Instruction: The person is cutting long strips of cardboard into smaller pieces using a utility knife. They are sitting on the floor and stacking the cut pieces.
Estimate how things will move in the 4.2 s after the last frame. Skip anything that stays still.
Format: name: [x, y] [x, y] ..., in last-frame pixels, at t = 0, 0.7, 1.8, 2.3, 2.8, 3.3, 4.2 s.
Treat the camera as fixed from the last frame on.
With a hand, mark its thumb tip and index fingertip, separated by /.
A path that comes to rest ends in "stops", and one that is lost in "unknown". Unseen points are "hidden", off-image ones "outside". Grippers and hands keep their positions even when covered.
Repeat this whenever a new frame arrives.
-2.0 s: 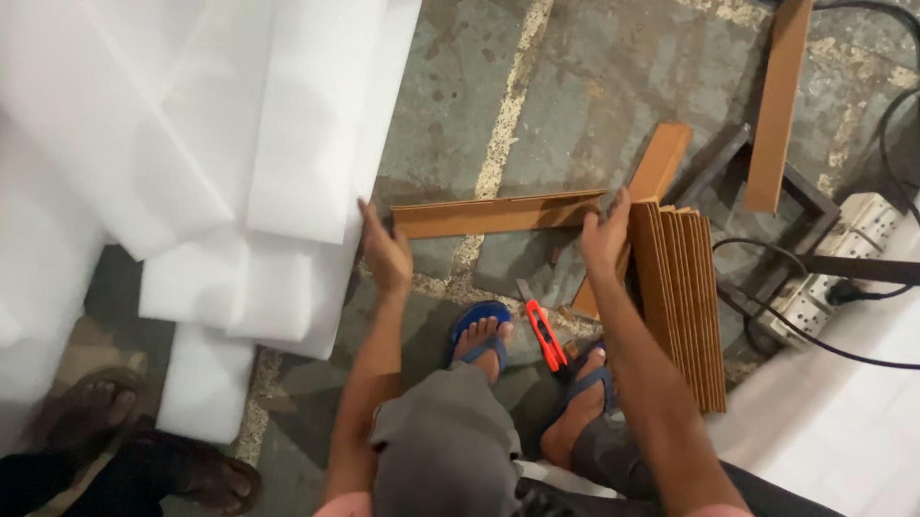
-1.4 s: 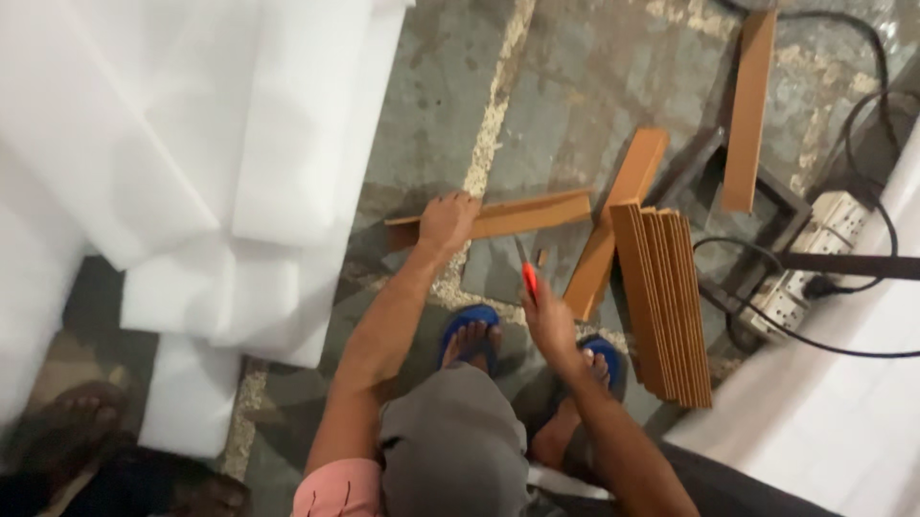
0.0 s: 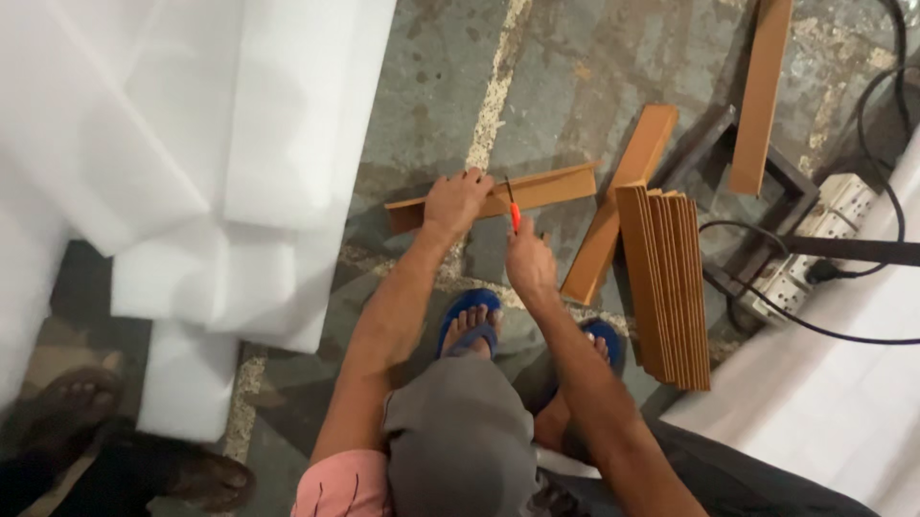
orange utility knife: [515, 215] [516, 219] [536, 327] stops
notched brown cardboard angle strip: [493, 200] [494, 200] [501, 243] [508, 253] [508, 253] [508, 253] [513, 246]
brown cardboard angle strip: [494, 185] [496, 185] [481, 135] [550, 203] [541, 253] [473, 183] hidden
left hand: [480, 197]/[484, 191] [482, 192]/[486, 188] [509, 235]/[496, 204] [527, 238]/[538, 227] [533, 257]/[539, 256] [474, 200]/[477, 195] [438, 255]/[436, 244]
right hand: [510, 235]/[522, 230] [512, 241]/[523, 238] [535, 166]/[533, 157] [564, 244]/[560, 263] [551, 264]/[569, 277] [514, 312]/[529, 271] [683, 320]/[685, 313]

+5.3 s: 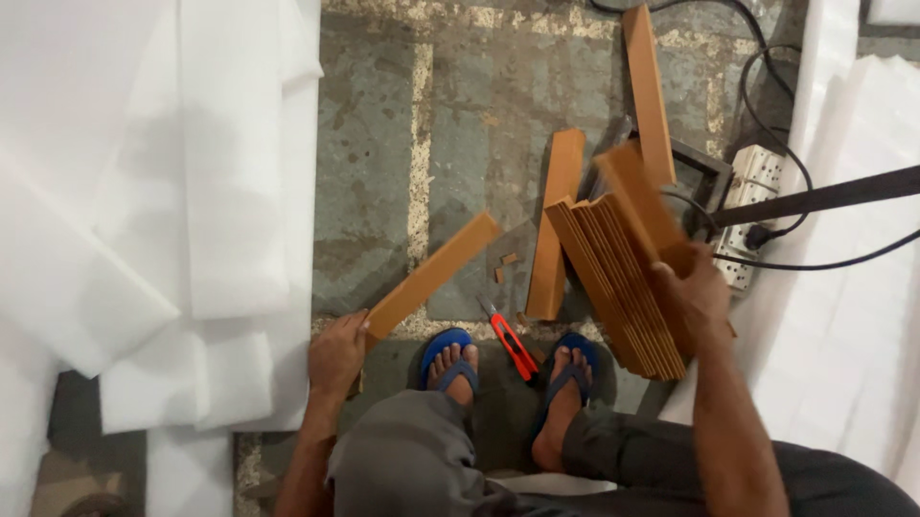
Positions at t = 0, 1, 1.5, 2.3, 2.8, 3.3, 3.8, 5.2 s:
orange utility knife: [512, 343] [512, 343] [512, 343] [512, 343] [496, 331] [445, 268] [440, 264] [444, 256]
notched brown cardboard angle strip: [423, 281] [405, 249] [415, 250] [415, 254] [416, 263] [420, 254] [419, 245] [418, 246]
brown cardboard angle strip: [661, 237] [408, 236] [416, 234] [415, 240] [417, 247] [420, 241] [419, 234] [418, 232]
left hand: [366, 323]/[364, 313] [329, 278]/[298, 260] [319, 276]/[300, 260] [321, 274]/[296, 261] [401, 264]/[397, 244] [406, 253]/[404, 247] [404, 250]/[406, 241] [410, 247]/[413, 239]
right hand: [651, 265]/[683, 251] [501, 212]/[500, 195] [504, 214]/[509, 197] [506, 221]/[516, 198] [494, 349]/[500, 325] [444, 284]/[449, 261] [441, 278]/[449, 271] [448, 275]/[459, 266]

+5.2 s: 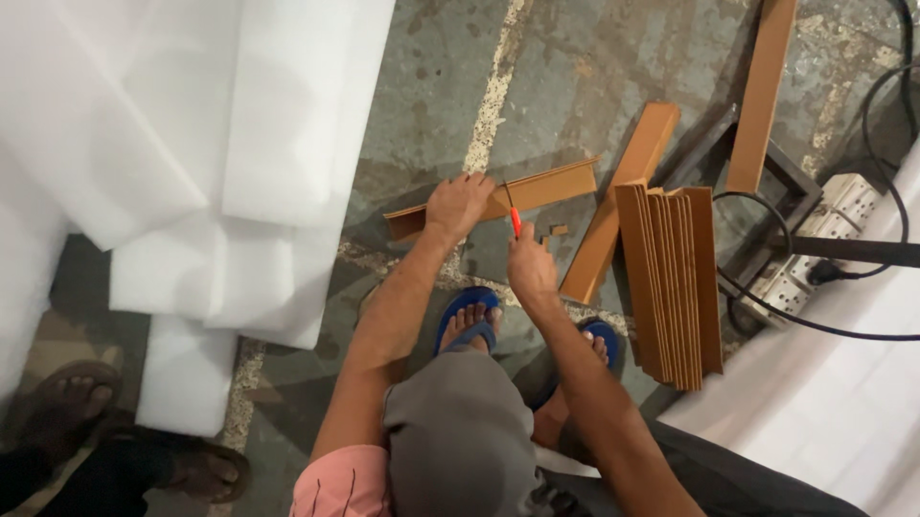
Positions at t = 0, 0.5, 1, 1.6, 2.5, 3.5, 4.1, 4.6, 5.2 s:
orange utility knife: [515, 220] [521, 250] [530, 323] stops
notched brown cardboard angle strip: [494, 201] [495, 210] [495, 216] [505, 226] [443, 273] [443, 273] [517, 235] [506, 248] [478, 208]
brown cardboard angle strip: [496, 185] [498, 196] [495, 202] [495, 85] [587, 188] [780, 68] hidden hidden hidden
brown cardboard angle strip: [706, 279] [706, 279] [706, 279] [706, 279] [706, 279] hidden [782, 227] [474, 207] [479, 192]
left hand: [483, 199]/[488, 191] [484, 205]/[489, 198] [470, 238]/[481, 204] [498, 221]/[486, 187] [533, 234]/[533, 216] [506, 229]/[503, 200] [439, 252]/[445, 241] [438, 247]/[437, 242] [382, 213]/[360, 182]
right hand: [512, 240]/[524, 235] [517, 270]/[530, 262] [509, 211]/[504, 198] [542, 123]/[542, 110] [563, 242]/[572, 245] [766, 125]/[790, 110] [779, 257]/[780, 255] [462, 203]/[457, 192] [571, 207]/[592, 175]

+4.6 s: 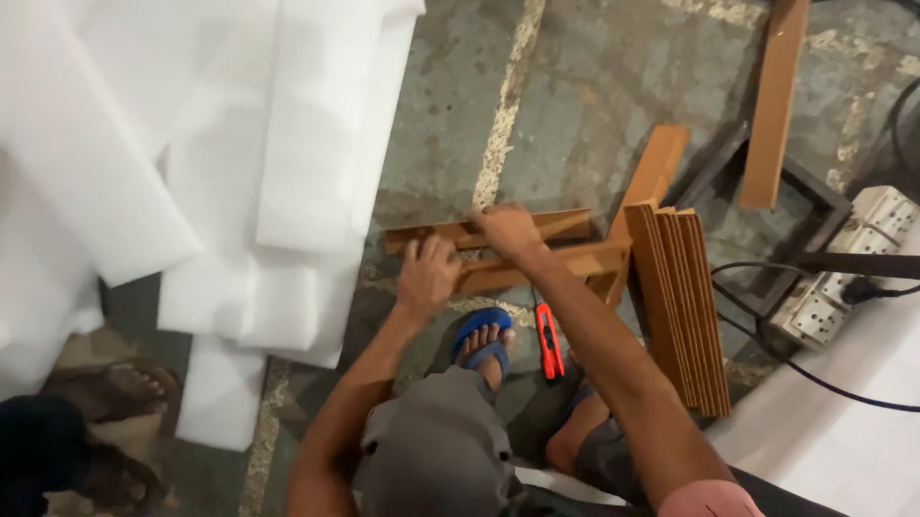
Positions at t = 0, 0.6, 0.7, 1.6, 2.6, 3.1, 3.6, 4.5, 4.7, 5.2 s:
orange utility knife: [548, 339] [548, 339] [548, 339] [548, 339] [509, 254] [500, 250] [502, 252] [514, 244] [508, 225] [534, 335]
notched brown cardboard angle strip: [517, 269] [490, 230] [488, 235] [490, 235] [489, 229] [488, 225] [491, 234] [488, 220] [486, 219] [495, 252]
brown cardboard angle strip: [486, 230] [491, 216] [488, 218] [490, 220] [491, 217] [490, 212] [494, 219] [494, 208] [492, 207] [500, 235]
left hand: [453, 269]/[452, 264] [399, 238]/[379, 210] [397, 238]/[374, 214] [392, 238]/[380, 213] [475, 226]/[477, 224] [472, 223]/[474, 221] [476, 222]/[477, 218] [480, 218]/[484, 211] [479, 225]/[485, 216] [483, 244]/[489, 220]
right hand: [476, 226]/[470, 216] [583, 227]/[602, 196] [581, 227]/[605, 197] [578, 221]/[605, 198] [510, 277]/[523, 253] [501, 267]/[509, 259] [501, 272]/[512, 265] [514, 261]/[525, 255] [505, 250]/[516, 245] [529, 339]/[541, 324]

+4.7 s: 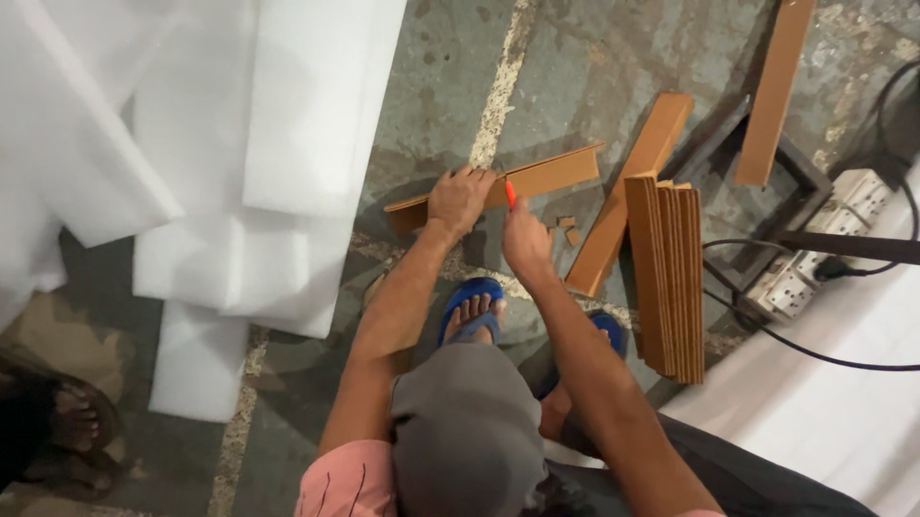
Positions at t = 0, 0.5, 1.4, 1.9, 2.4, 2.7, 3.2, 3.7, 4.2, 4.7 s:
orange utility knife: [510, 194] [529, 307] [528, 326] stops
notched brown cardboard angle strip: [496, 188] [505, 225] [517, 220] [510, 277] [510, 277] [510, 277] [510, 277] [613, 256] [538, 232] [529, 294]
brown cardboard angle strip: [497, 174] [503, 203] [508, 187] [583, 166] [599, 191] [539, 239] [494, 163] outside hidden hidden
brown cardboard angle strip: hidden hidden hidden hidden hidden hidden hidden hidden [690, 286] [600, 193]
left hand: [482, 193]/[489, 182] [485, 213]/[494, 188] [481, 238]/[481, 228] [556, 211]/[562, 195] [558, 229]/[566, 214] [538, 236]/[548, 239] [492, 187]/[490, 180] [491, 230]/[480, 199] [435, 239]/[425, 238] [432, 270]/[435, 263]
right hand: [506, 220]/[517, 215] [525, 313]/[538, 299] [523, 189]/[518, 183] [592, 229]/[589, 217] [587, 247]/[590, 248] [573, 250]/[585, 259] [506, 292]/[508, 270] [871, 187]/[852, 196] [689, 311]/[698, 306] [626, 207]/[638, 206]

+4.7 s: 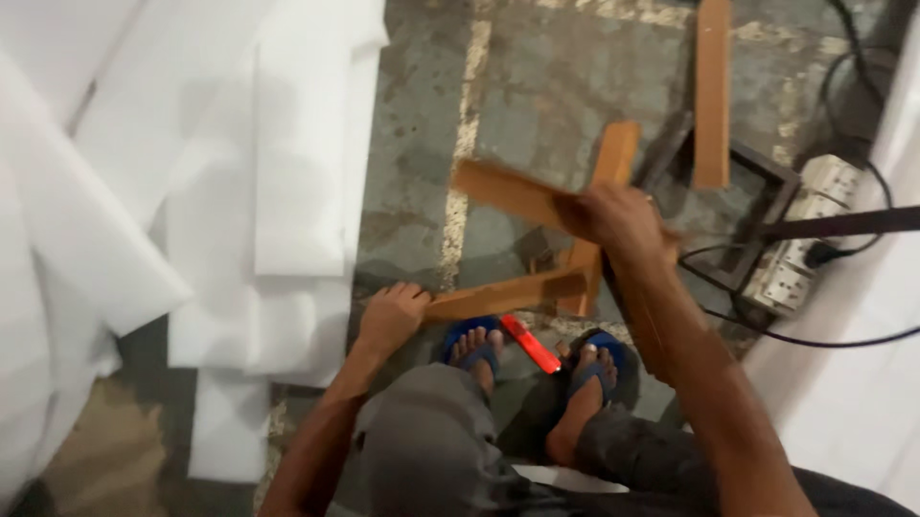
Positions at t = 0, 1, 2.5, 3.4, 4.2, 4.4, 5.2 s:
orange utility knife: [530, 343] [530, 343] [530, 343] [492, 254] [501, 263] [511, 249] [507, 250]
notched brown cardboard angle strip: [492, 297] [463, 235] [462, 223] [464, 229] [461, 221] stops
brown cardboard angle strip: [553, 205] [468, 235] [470, 220] [477, 220] [475, 210] [481, 216] [481, 216]
left hand: [425, 306]/[428, 299] [380, 267]/[359, 255] [377, 257]/[344, 239] [457, 232]/[456, 229] [457, 231]/[458, 225] [460, 232]/[470, 214] [466, 225]/[469, 220]
right hand: [579, 212]/[590, 208] [552, 203]/[568, 171] [569, 209]/[582, 190] [490, 270]/[497, 248] [500, 281]/[511, 272] [506, 267]/[518, 261] [502, 262]/[513, 255]

